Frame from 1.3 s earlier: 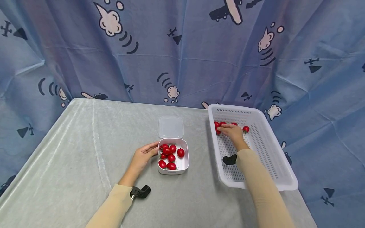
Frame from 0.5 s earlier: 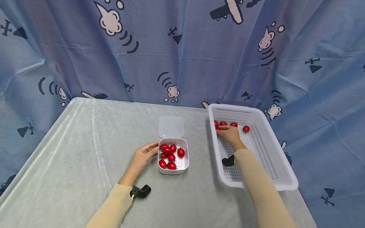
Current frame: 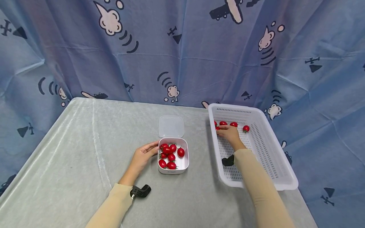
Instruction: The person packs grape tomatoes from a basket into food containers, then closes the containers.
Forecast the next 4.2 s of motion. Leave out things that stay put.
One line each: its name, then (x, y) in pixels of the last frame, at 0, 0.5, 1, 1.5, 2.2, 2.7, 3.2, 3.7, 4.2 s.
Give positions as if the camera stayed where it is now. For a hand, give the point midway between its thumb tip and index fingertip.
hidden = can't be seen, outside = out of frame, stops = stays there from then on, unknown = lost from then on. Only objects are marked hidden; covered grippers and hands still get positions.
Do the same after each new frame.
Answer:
red grape tomato: (218, 129) (218, 129) (220, 125) (223, 118) (216, 116) (210, 118) (198, 128) (182, 138) (174, 146)
right hand: (223, 129) (222, 129) (226, 125) (230, 117) (222, 115) (215, 119) (204, 127) (189, 138) (179, 147)

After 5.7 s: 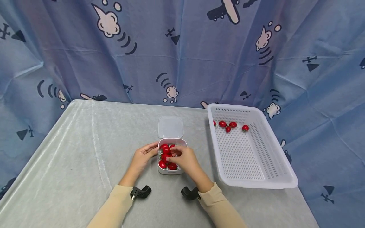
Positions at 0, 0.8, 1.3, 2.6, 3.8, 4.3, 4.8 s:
right hand: (174, 155) (197, 128) (217, 115) (226, 113) (221, 119) (221, 121) (220, 123)

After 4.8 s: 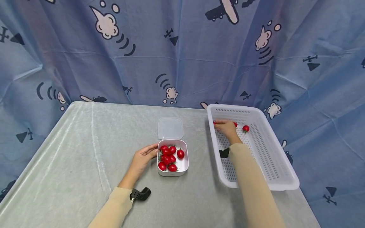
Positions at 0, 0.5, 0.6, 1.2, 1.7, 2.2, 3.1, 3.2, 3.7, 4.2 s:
red grape tomato: (215, 124) (215, 124) (215, 123) (215, 111) (214, 113) (204, 119) (189, 131) (189, 131) (181, 138) (176, 146)
right hand: (220, 124) (218, 125) (219, 123) (222, 110) (220, 112) (211, 118) (197, 130) (196, 130) (186, 137) (181, 145)

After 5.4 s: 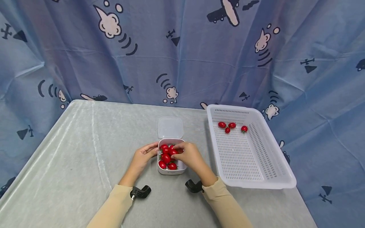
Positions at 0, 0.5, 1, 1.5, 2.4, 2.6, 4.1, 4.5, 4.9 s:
red grape tomato: (227, 130) (227, 130) (227, 130) (227, 130) (227, 130) (227, 130) (226, 131) (227, 130) (229, 120)
right hand: (179, 153) (183, 142) (204, 114) (223, 108) (238, 116) (239, 119) (232, 129) (233, 127) (234, 118)

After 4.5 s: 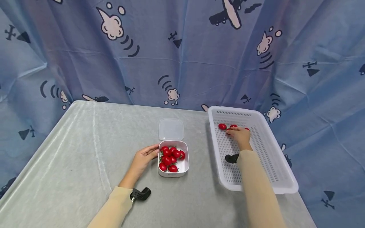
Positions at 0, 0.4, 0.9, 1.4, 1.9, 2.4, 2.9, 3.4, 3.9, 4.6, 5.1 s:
red grape tomato: (228, 132) (230, 122) (226, 119) (216, 125) (205, 133) (190, 140) (181, 142) (177, 146) (175, 147) (172, 147) (171, 147)
right hand: (234, 129) (235, 120) (230, 116) (222, 122) (211, 131) (196, 138) (187, 140) (182, 144) (180, 146) (178, 147) (187, 137)

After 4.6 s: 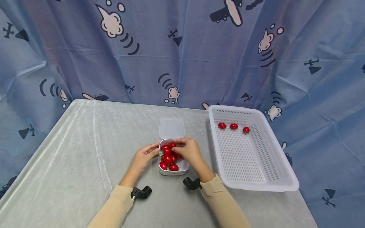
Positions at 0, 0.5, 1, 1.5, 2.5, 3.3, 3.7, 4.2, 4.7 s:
right hand: (179, 146) (188, 136) (205, 124) (221, 112) (236, 114) (235, 120) (231, 121) (227, 124) (227, 123)

